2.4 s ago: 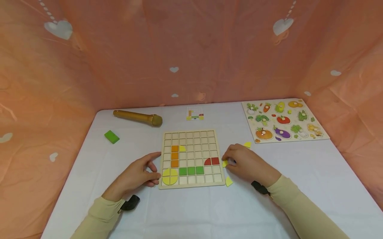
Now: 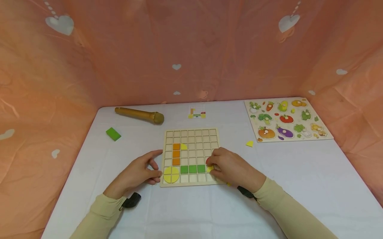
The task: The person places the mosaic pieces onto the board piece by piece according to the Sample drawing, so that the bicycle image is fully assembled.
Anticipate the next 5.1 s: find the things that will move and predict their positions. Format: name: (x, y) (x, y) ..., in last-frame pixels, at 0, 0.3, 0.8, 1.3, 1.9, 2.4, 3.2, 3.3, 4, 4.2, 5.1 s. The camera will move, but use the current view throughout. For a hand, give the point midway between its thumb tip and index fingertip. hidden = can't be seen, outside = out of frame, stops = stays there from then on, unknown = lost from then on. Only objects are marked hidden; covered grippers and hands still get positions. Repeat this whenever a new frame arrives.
yellow quarter-circle mosaic piece: (250, 143) (250, 143) (250, 143) (250, 143) (250, 143) (250, 143) (248, 143) (248, 144) (243, 147) (237, 151) (218, 167)
right hand: (208, 170) (208, 169) (211, 169) (237, 163) (251, 168) (252, 159) (244, 147) (243, 147) (240, 149) (234, 153) (215, 168)

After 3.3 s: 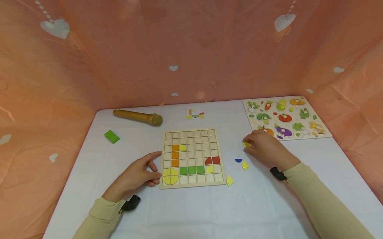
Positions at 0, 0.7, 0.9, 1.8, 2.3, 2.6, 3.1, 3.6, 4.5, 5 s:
yellow quarter-circle mosaic piece: (247, 144) (242, 147) (236, 151) (217, 167) stops
right hand: (242, 147) (238, 149) (233, 153) (214, 169) (214, 170) (214, 170) (214, 170) (228, 172) (227, 183) (229, 180)

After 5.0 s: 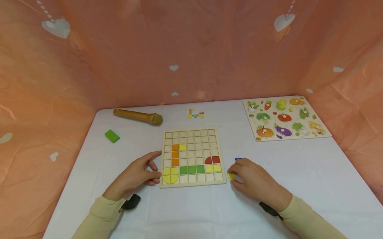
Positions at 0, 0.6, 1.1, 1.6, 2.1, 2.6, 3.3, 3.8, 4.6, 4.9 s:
yellow quarter-circle mosaic piece: (231, 176) (223, 173) (212, 175) stops
yellow quarter-circle mosaic piece: hidden hidden (245, 164) (245, 164) (245, 164) (245, 164) (245, 164) (239, 164) (235, 167) (234, 168)
right hand: (229, 179) (222, 176) (210, 178) (208, 178) (208, 179) (220, 174) (246, 170) (239, 167) (233, 169) (231, 170)

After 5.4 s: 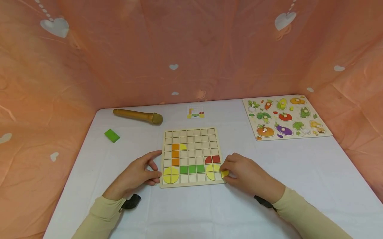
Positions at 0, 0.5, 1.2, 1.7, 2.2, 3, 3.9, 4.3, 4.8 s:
yellow quarter-circle mosaic piece: (225, 173) (220, 175) (218, 175) (217, 176) (217, 176) (217, 176) (217, 176) hidden hidden
blue semicircle mosaic piece: (237, 158) (237, 158) (237, 158) (237, 157) (236, 157) (235, 156) (204, 164) (193, 171) (191, 174)
right hand: (222, 176) (216, 177) (217, 176) (228, 165) (235, 159) (234, 158) (203, 167) (194, 174) (190, 176)

